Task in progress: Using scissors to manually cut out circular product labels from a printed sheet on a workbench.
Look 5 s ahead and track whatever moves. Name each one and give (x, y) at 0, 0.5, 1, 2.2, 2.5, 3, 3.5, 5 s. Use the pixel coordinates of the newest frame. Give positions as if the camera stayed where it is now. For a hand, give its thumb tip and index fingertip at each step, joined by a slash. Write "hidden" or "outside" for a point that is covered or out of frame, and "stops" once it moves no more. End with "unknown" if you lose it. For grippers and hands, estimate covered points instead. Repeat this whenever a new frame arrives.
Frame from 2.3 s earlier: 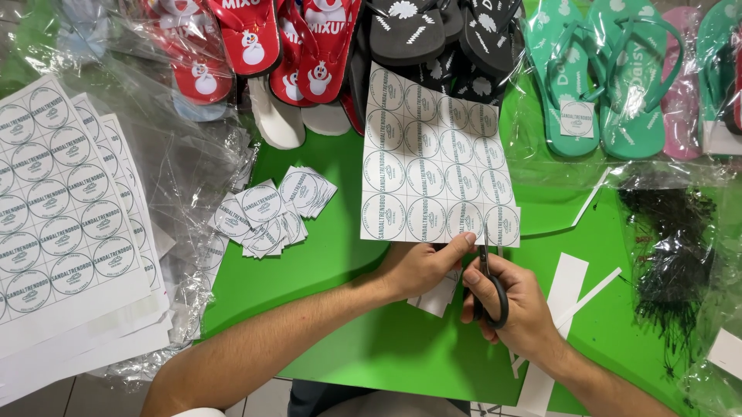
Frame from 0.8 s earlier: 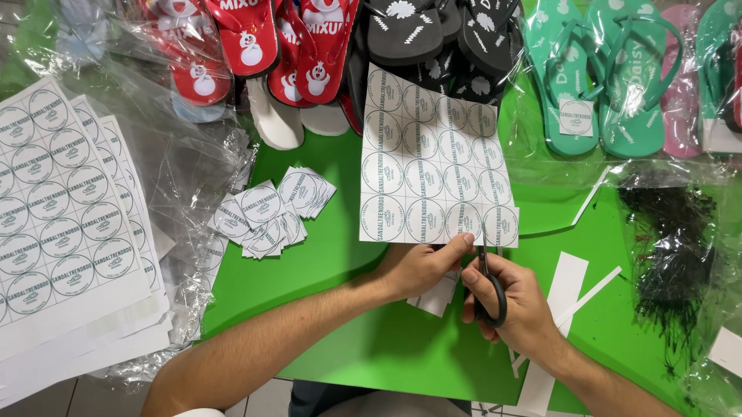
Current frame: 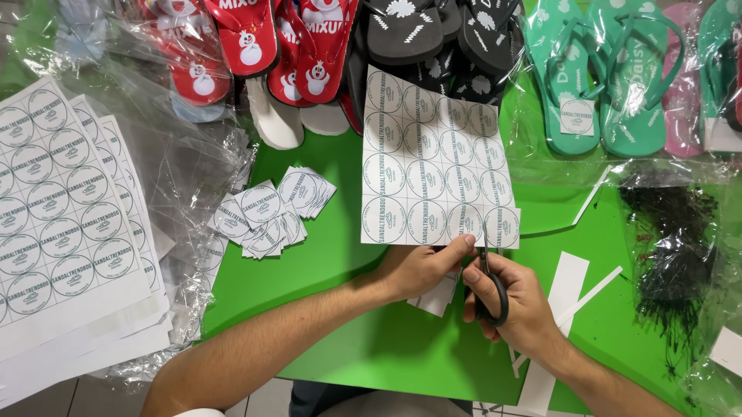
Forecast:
left hand: (473, 239)/(459, 270) (473, 239)/(470, 269) (473, 239)/(476, 270) (473, 240)/(466, 276) (474, 239)/(462, 275) (473, 240)/(463, 275) (472, 242)/(466, 278) (476, 244)/(476, 291)

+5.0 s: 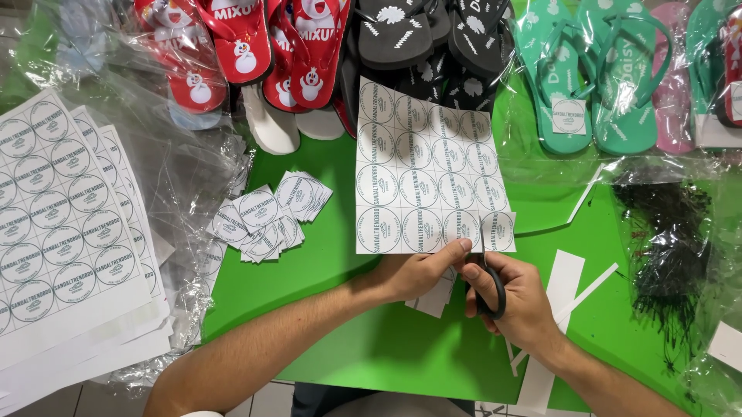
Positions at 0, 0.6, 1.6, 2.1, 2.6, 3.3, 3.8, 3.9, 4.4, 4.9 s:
black-handled scissors: (482, 265) (484, 265) (485, 265) (485, 264) (485, 263) (485, 264) (481, 280) (481, 285) (547, 255) (531, 250)
printed sheet of round labels: (428, 171) (430, 173) (431, 174) (431, 174) (430, 173) (431, 173) (425, 164) (424, 162) (413, 170) (416, 179)
small square printed label: (497, 232) (499, 233) (497, 234) (499, 234) (498, 233) (501, 232) (487, 218) (484, 218) (474, 232) hidden
left hand: (471, 243)/(472, 290) (471, 246)/(475, 292) (472, 247)/(477, 292) (474, 246)/(474, 300) (473, 245)/(475, 299) (473, 245)/(474, 296) (462, 238)/(454, 267) (458, 237)/(454, 264) (446, 249)/(446, 265) (452, 263)/(453, 265)
right hand: (467, 270)/(463, 283) (470, 268)/(459, 277) (470, 267)/(460, 274) (470, 266)/(459, 273) (469, 267)/(459, 274) (467, 267)/(463, 278) (453, 286)/(462, 292) (452, 290)/(463, 297) (516, 251)/(516, 243) (482, 252)/(543, 210)

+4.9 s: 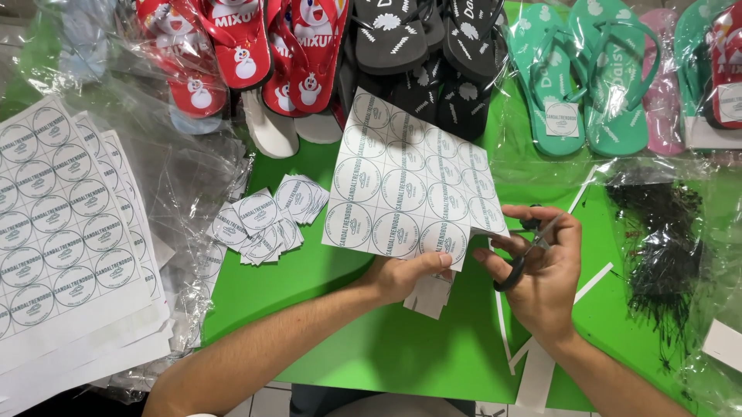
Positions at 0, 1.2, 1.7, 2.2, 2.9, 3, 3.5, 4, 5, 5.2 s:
black-handled scissors: (525, 250) (519, 254) (511, 254) (552, 248) (589, 234) (579, 236) (549, 239) (557, 259) (476, 271) (480, 271)
printed sheet of round labels: (412, 182) (429, 165) (424, 158) (425, 169) (465, 146) (456, 147) (454, 128) (437, 116) (414, 120) (413, 121)
left hand: (449, 264)/(449, 266) (440, 227)/(449, 215) (426, 225)/(432, 208) (418, 234)/(423, 234) (437, 292)/(447, 245) (467, 268)/(461, 270) (435, 211)/(431, 243) (435, 205)/(436, 212) (447, 211)/(431, 229) (445, 217)/(437, 231)
right hand: (477, 253)/(536, 210) (477, 263)/(530, 215) (472, 266)/(520, 215) (501, 243)/(560, 204) (541, 225)/(609, 208) (533, 225)/(599, 205) (508, 233)/(569, 206) (514, 255)/(557, 220) (455, 287)/(463, 261) (457, 284)/(469, 264)

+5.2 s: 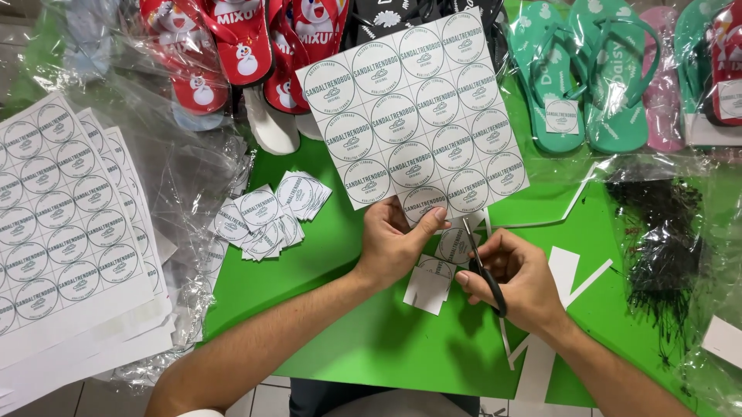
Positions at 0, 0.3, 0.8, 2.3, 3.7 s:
printed sheet of round labels: (414, 116) (417, 124) (424, 133) (420, 130) (422, 126)
left hand: (445, 212)/(437, 225) (445, 221)/(436, 227) (465, 218)/(451, 230) (458, 223)/(450, 227) (457, 223)/(430, 237)

